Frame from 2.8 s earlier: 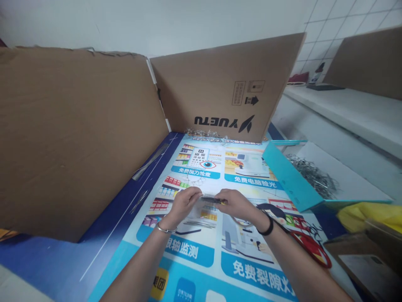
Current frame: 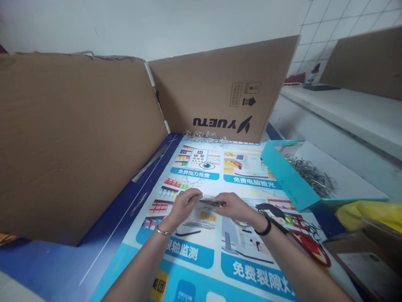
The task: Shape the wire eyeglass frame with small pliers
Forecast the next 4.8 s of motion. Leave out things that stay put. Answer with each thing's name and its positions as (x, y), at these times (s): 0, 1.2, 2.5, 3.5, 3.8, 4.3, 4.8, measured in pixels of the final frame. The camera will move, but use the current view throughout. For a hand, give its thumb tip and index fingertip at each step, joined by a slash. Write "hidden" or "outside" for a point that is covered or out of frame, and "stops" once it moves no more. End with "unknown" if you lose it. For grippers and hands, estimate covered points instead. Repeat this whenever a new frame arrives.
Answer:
left hand: (200, 196)/(202, 196) (199, 195)/(199, 197) (198, 199)/(200, 201) (199, 202)/(204, 202) stops

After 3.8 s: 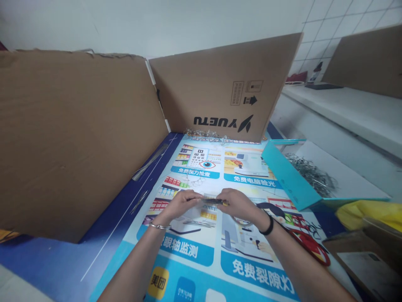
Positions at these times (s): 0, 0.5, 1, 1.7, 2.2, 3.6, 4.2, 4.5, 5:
left hand: (200, 201)/(206, 199) (202, 203)/(207, 201) (201, 203)/(207, 200) (200, 197)/(200, 200) (199, 199)/(198, 200) (197, 196)/(197, 197) (199, 197)/(199, 198) stops

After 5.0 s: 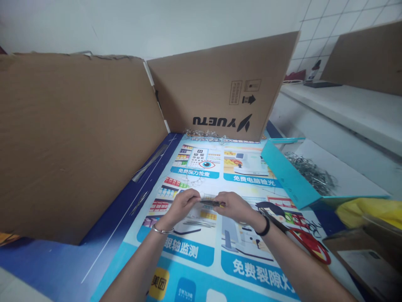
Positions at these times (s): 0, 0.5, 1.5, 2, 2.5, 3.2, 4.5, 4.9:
small dark pliers: (216, 204) (216, 203) (216, 204) (216, 203) (217, 196) (218, 197) (217, 199) (223, 192)
thin wire eyeglass frame: (202, 202) (201, 203) (199, 204) (199, 204) (200, 202) (200, 200) (198, 202) (193, 198)
left hand: (200, 199)/(200, 201) (198, 197)/(198, 198) (195, 197)/(196, 199) (196, 196)/(197, 197) (195, 192)/(197, 194) (197, 194)/(196, 197) (196, 198)/(196, 201) (189, 191)/(188, 196)
right hand: (216, 209)/(216, 209) (215, 207)/(215, 208) (212, 208)/(212, 209) (215, 208)/(212, 210) (215, 201)/(216, 203) (217, 200)/(219, 202) (216, 202)/(218, 205) (223, 196)/(223, 194)

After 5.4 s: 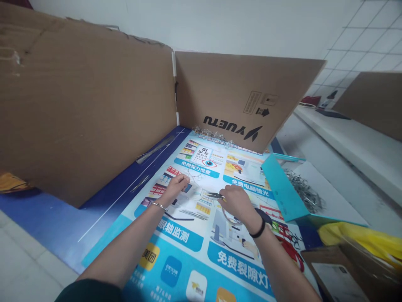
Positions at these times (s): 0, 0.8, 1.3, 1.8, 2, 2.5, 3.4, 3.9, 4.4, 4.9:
small dark pliers: (220, 195) (212, 197) (212, 198) (211, 197) (210, 197) (211, 196) (208, 196) (207, 195) (207, 195) (211, 190)
thin wire eyeglass frame: (192, 186) (195, 190) (195, 191) (195, 191) (195, 191) (195, 190) (194, 191) (194, 192) (195, 192) (199, 192)
left hand: (190, 179)/(187, 184) (192, 183)/(189, 188) (192, 183)/(188, 189) (192, 183)/(189, 189) (193, 184)/(188, 189) (193, 182)/(190, 187) (193, 184)/(189, 189) (193, 184)/(189, 189) (193, 184)/(189, 190) (198, 186)/(197, 190)
right hand: (220, 199)/(223, 198) (212, 200)/(215, 200) (213, 199)/(215, 201) (211, 198)/(214, 199) (212, 199)/(214, 200) (213, 198)/(215, 199) (212, 197)/(212, 200) (210, 196)/(211, 198) (209, 197)/(211, 198) (212, 192)/(213, 193)

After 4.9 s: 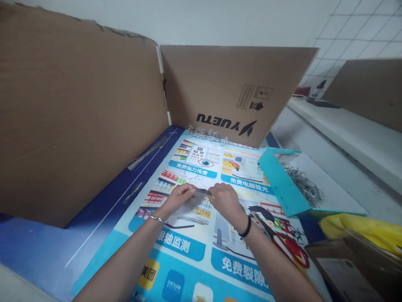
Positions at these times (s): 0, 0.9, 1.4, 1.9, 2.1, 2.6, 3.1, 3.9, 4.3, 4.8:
small dark pliers: (209, 193) (209, 192) (213, 192) (210, 194) (211, 194) (211, 193) (210, 195) (215, 194) (213, 198) (214, 203)
right hand: (210, 195)/(211, 195) (211, 194)/(211, 196) (211, 195)/(212, 195) (207, 197)/(212, 203) (208, 197)/(212, 203) (209, 196)/(213, 201) (206, 197)/(212, 203) (220, 195)/(220, 198) (218, 198)/(220, 202) (219, 202)/(221, 206)

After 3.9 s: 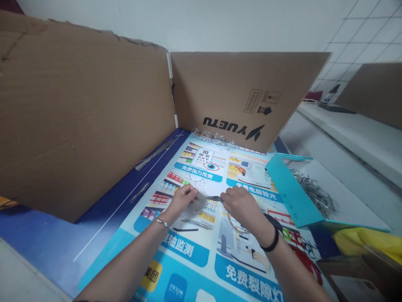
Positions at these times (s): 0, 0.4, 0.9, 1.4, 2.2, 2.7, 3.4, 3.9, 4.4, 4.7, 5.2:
small dark pliers: (220, 199) (218, 202) (219, 207) (223, 198) (221, 197) (220, 197) (221, 197) (222, 195) (220, 195) (222, 192) (216, 201)
left hand: (198, 191)/(197, 195) (199, 193)/(198, 198) (201, 197)/(198, 199) (203, 199)/(205, 201) (202, 197)/(200, 201) (199, 192)/(197, 200) (200, 192)/(198, 199) (203, 198)/(201, 203) stops
right hand: (225, 200)/(226, 203) (224, 203)/(225, 207) (224, 207)/(226, 211) (228, 199)/(230, 202) (224, 198)/(224, 198) (226, 197)/(226, 199) (227, 198)/(226, 198) (226, 197)/(227, 199) (224, 196)/(224, 198) (224, 194)/(222, 190) (219, 201)/(217, 200)

